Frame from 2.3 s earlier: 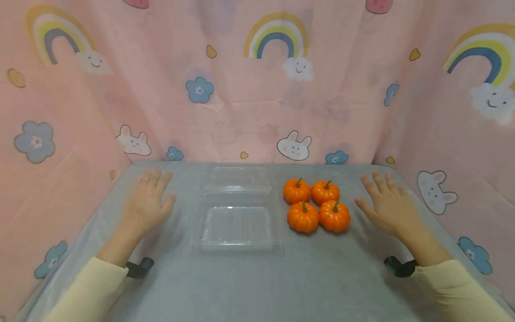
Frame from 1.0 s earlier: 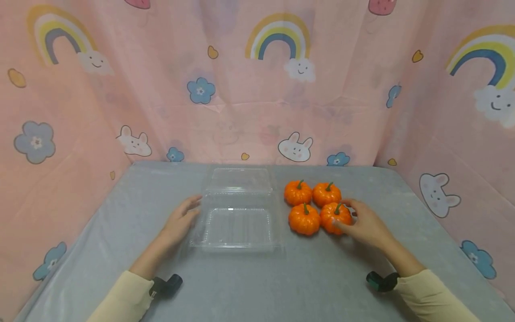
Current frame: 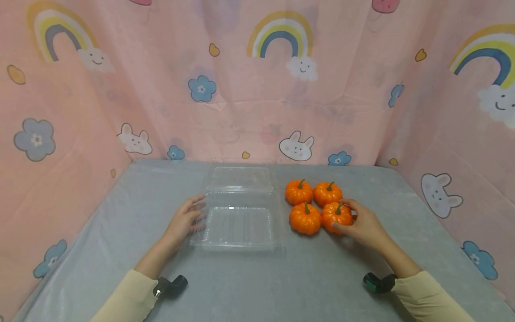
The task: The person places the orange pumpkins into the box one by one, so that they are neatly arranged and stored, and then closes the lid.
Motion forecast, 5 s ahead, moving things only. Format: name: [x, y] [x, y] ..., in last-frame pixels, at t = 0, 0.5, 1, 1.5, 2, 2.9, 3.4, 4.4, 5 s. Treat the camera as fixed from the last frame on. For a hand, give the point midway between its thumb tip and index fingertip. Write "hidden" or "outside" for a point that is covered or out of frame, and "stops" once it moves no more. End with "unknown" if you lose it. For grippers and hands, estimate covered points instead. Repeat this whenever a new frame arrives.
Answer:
small orange pumpkin: [337, 218] [339, 216] [339, 212] [329, 205] [312, 201] [275, 202] [253, 208] [224, 220] [220, 225]
right hand: [341, 212] [343, 210] [343, 204] [334, 199] [318, 194] [280, 196] [258, 202] [230, 215] [225, 219]

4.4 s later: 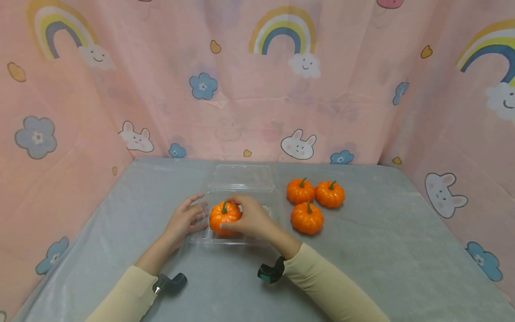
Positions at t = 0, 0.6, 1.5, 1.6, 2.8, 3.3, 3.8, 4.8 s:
small orange pumpkin: [225, 219] [221, 223] stops
right hand: [231, 213] [226, 218] [223, 218] [224, 217] [252, 207] [274, 200] [293, 198] [310, 208]

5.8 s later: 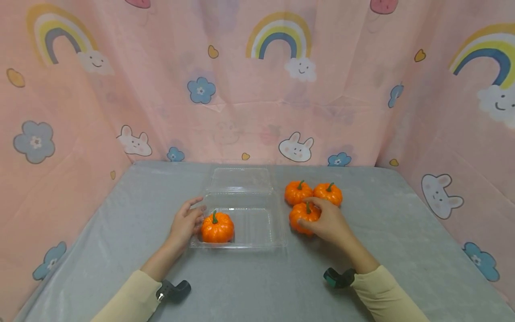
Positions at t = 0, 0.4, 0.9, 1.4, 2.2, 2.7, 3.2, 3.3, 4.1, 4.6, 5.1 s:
small orange pumpkin: [305, 218] [303, 211] [295, 205] [278, 205] [255, 219] [252, 224] [250, 229] stops
right hand: [309, 210] [307, 204] [298, 199] [281, 200] [258, 213] [254, 220] [252, 225] [251, 225] [252, 222] [258, 206] [273, 190]

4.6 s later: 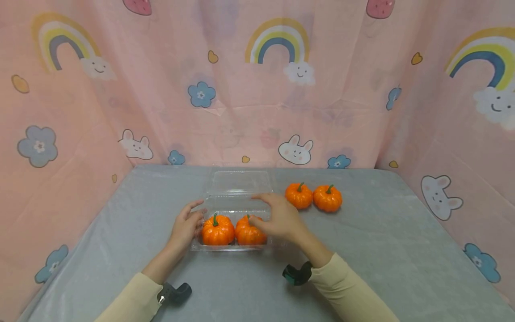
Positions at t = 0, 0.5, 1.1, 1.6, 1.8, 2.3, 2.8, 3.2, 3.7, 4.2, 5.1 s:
small orange pumpkin: [327, 199] [327, 199] [327, 199] [327, 199] [327, 199] [327, 199] [327, 199] [327, 199] [327, 198] [327, 191] [306, 181]
right hand: [257, 208] [273, 192] [306, 178] [326, 172] [330, 173] [334, 180] [334, 188] [336, 189] [336, 188] [337, 182] [313, 174]

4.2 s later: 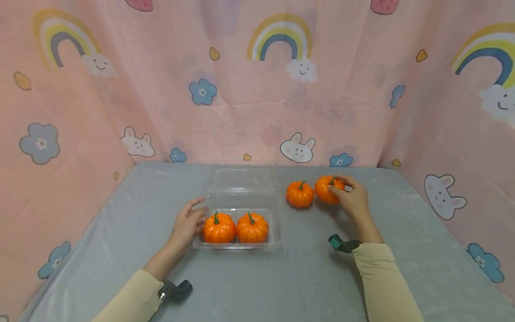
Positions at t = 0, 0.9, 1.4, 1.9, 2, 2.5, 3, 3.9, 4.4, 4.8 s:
small orange pumpkin: [329, 190] [307, 179] [288, 177] [264, 177] [261, 178] [244, 185] [232, 194] [226, 200] stops
right hand: [339, 181] [315, 172] [293, 171] [269, 173] [265, 174] [248, 181] [235, 191] [231, 197] stops

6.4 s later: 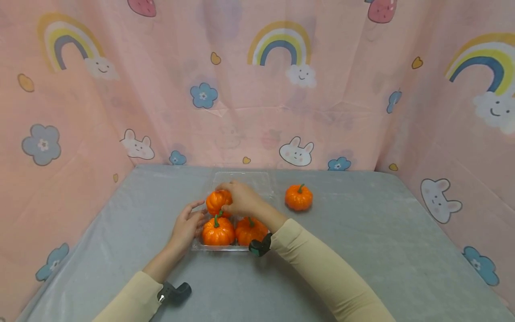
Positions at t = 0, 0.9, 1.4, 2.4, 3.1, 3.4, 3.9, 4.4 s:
right hand: [227, 200] [250, 188] [276, 179] [307, 187] [309, 192] [309, 193] [307, 194] [308, 188]

